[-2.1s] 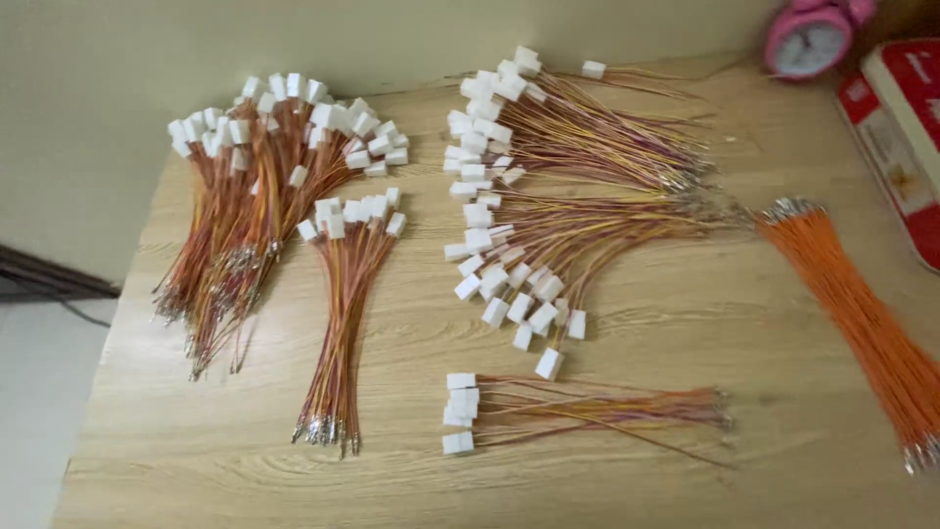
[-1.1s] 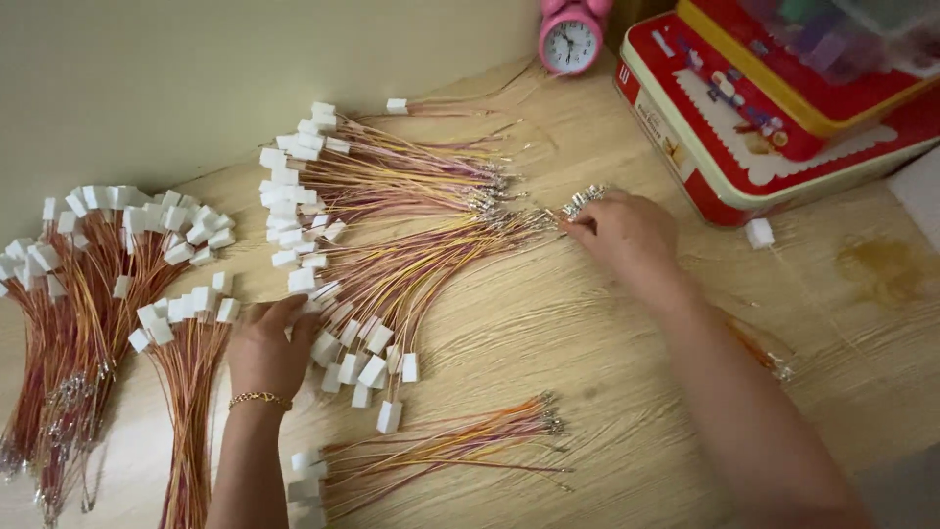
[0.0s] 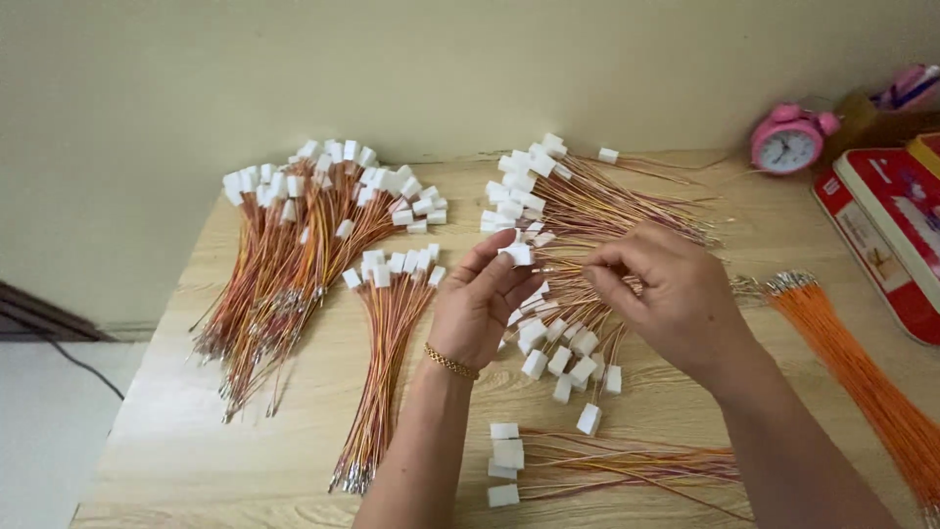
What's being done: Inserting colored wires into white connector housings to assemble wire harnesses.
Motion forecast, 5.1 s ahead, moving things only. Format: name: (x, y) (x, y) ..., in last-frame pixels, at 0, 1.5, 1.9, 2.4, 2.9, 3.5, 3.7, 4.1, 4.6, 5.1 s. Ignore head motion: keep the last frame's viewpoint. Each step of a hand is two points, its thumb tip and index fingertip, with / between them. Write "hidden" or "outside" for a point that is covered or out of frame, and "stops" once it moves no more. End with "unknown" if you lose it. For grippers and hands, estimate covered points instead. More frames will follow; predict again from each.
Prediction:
white connector with wires: (517, 254) (536, 286) (543, 285) (551, 286) (564, 294) (532, 258) (463, 240) (480, 408) (488, 416) (488, 416)
white connector with wires: hidden hidden hidden hidden hidden hidden (476, 333) (476, 333) (473, 330) (474, 233)
orange wire: (579, 267) (577, 296) (584, 291) (585, 296) (585, 302) (584, 263) (585, 246) hidden hidden hidden
left hand: (503, 259)/(510, 234) (517, 288)/(523, 267) (524, 286)/(533, 265) (532, 287)/(541, 267) (542, 292)/(546, 272) (512, 253)/(511, 236) (446, 236)/(442, 219) (467, 411)/(472, 396) (469, 341)/(459, 332) (466, 237)/(461, 209)
right hand: (596, 274)/(593, 272) (593, 300)/(598, 298) (597, 293)/(603, 294) (598, 293)/(606, 299) (597, 292)/(601, 306) (606, 278)/(602, 259) (662, 261)/(648, 254) (702, 400)/(687, 398) (791, 330)/(794, 321) (781, 287)/(793, 291)

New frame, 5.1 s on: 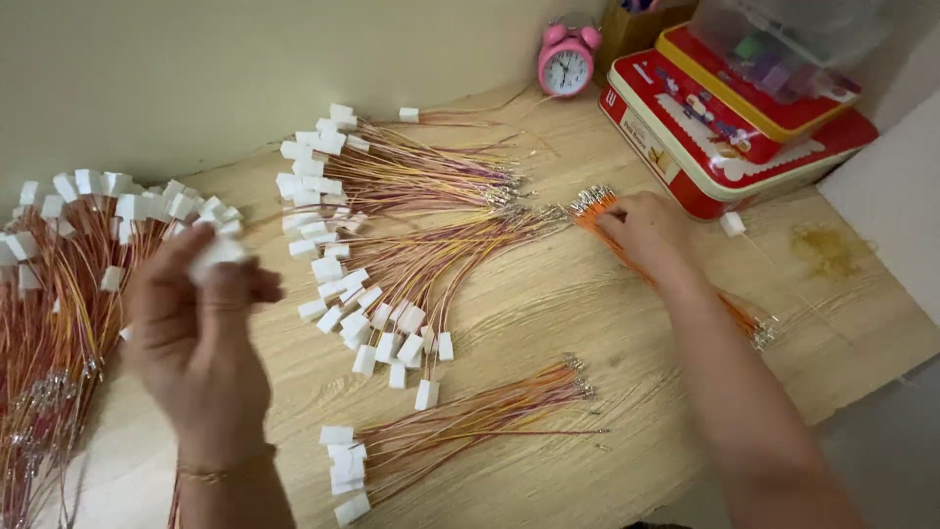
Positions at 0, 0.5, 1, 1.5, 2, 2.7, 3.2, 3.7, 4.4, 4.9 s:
white connector with wires: (217, 257) (306, 255) (323, 254) (318, 253) (317, 254) (334, 261) (336, 257) (338, 254) (353, 258) (353, 266)
orange wire: hidden hidden (613, 189) (598, 192) (600, 192) (425, 248) (378, 255) (378, 254) (378, 260) (371, 272)
left hand: (225, 261)/(207, 230) (288, 263)/(292, 228) (301, 261)/(310, 234) (294, 258)/(302, 234) (292, 263)/(299, 237) (304, 265)/(326, 244) (302, 256)/(331, 233) (306, 255)/(333, 233) (319, 259)/(348, 239) (329, 261)/(354, 246)
right hand: (599, 220)/(610, 220) (644, 179)/(647, 180) (623, 200)/(621, 191) (598, 198)/(600, 189) (602, 199)/(604, 197) (436, 255)/(429, 246) (392, 252)/(399, 255) (396, 251)/(404, 257) (400, 246)/(401, 254) (384, 260)/(390, 269)

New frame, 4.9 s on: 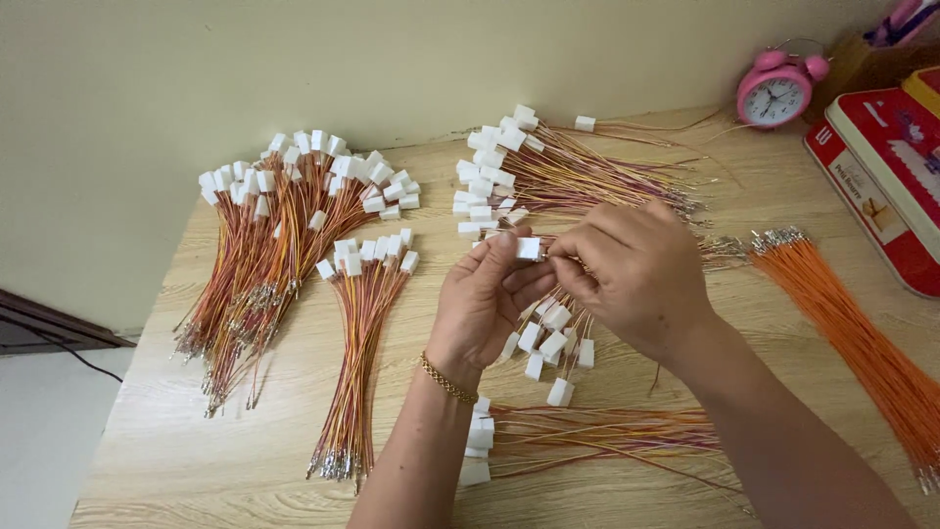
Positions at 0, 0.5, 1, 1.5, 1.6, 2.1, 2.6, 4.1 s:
white connector with wires: (527, 248) (535, 251) (529, 248) (500, 362) (498, 400) (507, 430) stops
white connector with wires: hidden hidden hidden hidden hidden (484, 294) (498, 302) (494, 245)
orange wire: (548, 256) (551, 257) (571, 248) (613, 364) hidden hidden hidden hidden
orange wire: hidden hidden hidden hidden hidden (809, 261) (863, 234) hidden
left hand: (504, 240)/(524, 231) (510, 244)/(523, 236) (508, 241)/(520, 226) (491, 369)/(493, 353) (486, 388)/(488, 375) (507, 341)/(493, 325) (510, 357)/(494, 331) (496, 257)/(489, 226)
right hand: (562, 248)/(566, 257) (563, 254)/(572, 259) (556, 257)/(577, 233) (657, 372)/(647, 362) (642, 373)/(639, 377) (804, 264)/(817, 273) (862, 248)/(854, 248) (803, 232)/(804, 216)

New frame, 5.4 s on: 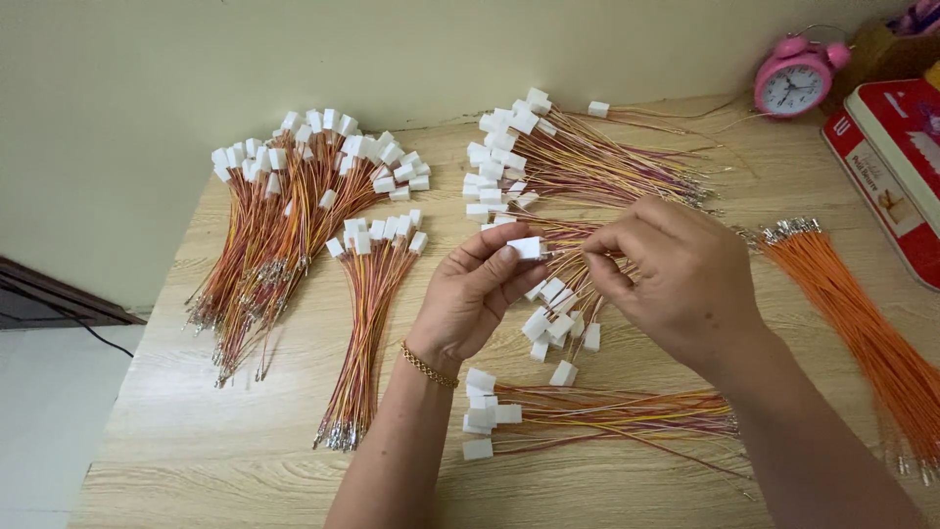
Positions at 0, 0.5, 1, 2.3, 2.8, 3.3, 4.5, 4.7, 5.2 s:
white connector with wires: (524, 248) (534, 256) (537, 258) (467, 304) (497, 392) hidden (484, 366) stops
white connector with wires: hidden hidden hidden hidden hidden (520, 312) (524, 238) (522, 238) (531, 248)
orange wire: (576, 251) (566, 262) (565, 267) (611, 279) (623, 392) hidden hidden hidden hidden
orange wire: hidden hidden hidden hidden hidden (781, 270) (629, 251) (584, 246) (589, 242)
left hand: (509, 253)/(522, 228) (519, 260)/(530, 236) (522, 262)/(532, 238) (452, 314)/(457, 290) (539, 396)/(527, 384) (548, 343)/(525, 344) (516, 250)/(524, 223) (515, 255)/(522, 225) (525, 259)/(532, 230)
right hand: (597, 245)/(598, 248) (583, 254)/(586, 257) (579, 271)/(576, 263) (701, 266)/(690, 257) (708, 365)/(697, 356) (783, 282)/(784, 270) (767, 207)/(776, 210) (602, 255)/(600, 250) (603, 251)/(603, 239)

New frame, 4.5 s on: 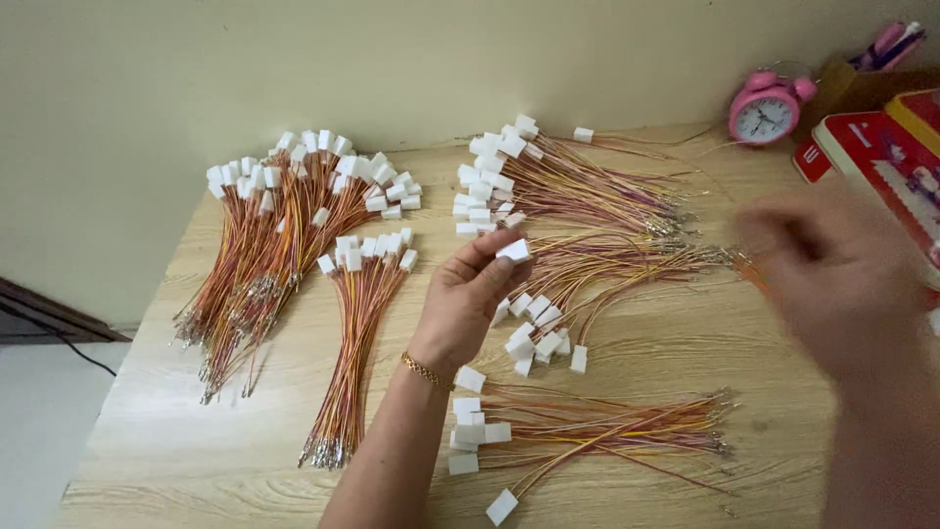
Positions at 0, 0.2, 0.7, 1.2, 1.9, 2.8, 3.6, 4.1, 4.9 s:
white connector with wires: (514, 251) (512, 251) (520, 261) (525, 255) (528, 254) (530, 258) (539, 266) (458, 241) (463, 331)
orange wire: (616, 265) (572, 258) (577, 254) (578, 244) (575, 251) (560, 262) (561, 269) (576, 240) hidden
left hand: (506, 263)/(514, 236) (505, 267)/(512, 239) (515, 271)/(522, 243) (518, 266)/(519, 233) (518, 268)/(527, 236) (520, 270)/(529, 238) (532, 273)/(541, 246) (457, 262)/(464, 226) (515, 362)/(496, 331)
right hand: (746, 224)/(754, 227) (590, 268)/(587, 263) (591, 263)/(591, 252) (593, 257)/(592, 245) (590, 253)/(591, 244) (571, 259)/(573, 267) (568, 273)/(570, 274) (646, 256)/(626, 253) (742, 297)/(748, 292)

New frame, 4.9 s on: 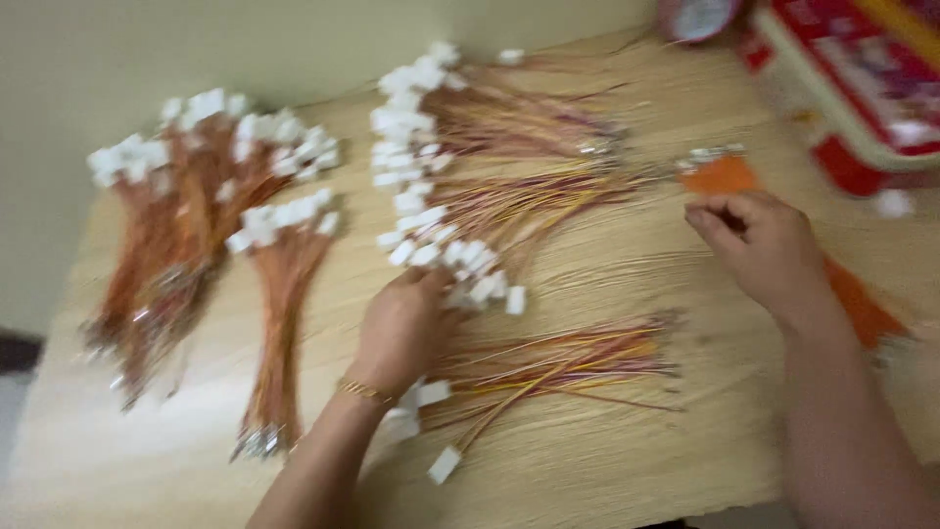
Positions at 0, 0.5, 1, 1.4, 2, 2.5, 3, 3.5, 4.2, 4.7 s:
white connector with wires: (401, 292) (415, 342) stops
white connector with wires: (448, 287) (405, 197) (407, 194) (401, 186) (452, 198) (449, 205) (452, 209) (456, 208) (456, 210) (464, 211)
orange wire: hidden (747, 186) (736, 180) (816, 130) (657, 167) (496, 204) (501, 206) (502, 208) (501, 209) (493, 214)
left hand: (469, 316)/(448, 288) (413, 205)/(407, 178) (387, 189)/(402, 161) (390, 198)/(390, 162) (435, 204)/(447, 177) (436, 216)/(446, 184) (436, 217)/(449, 187) (440, 217)/(451, 187) (441, 218)/(452, 188) (448, 221)/(459, 191)
right hand: (695, 218)/(703, 212) (741, 192)/(747, 184) (741, 188)/(743, 196) (815, 129)/(810, 124) (779, 105)/(788, 97) (517, 211)/(516, 199) (517, 212)/(514, 196) (522, 203)/(519, 199) (521, 202)/(521, 204) (511, 206)/(510, 208)

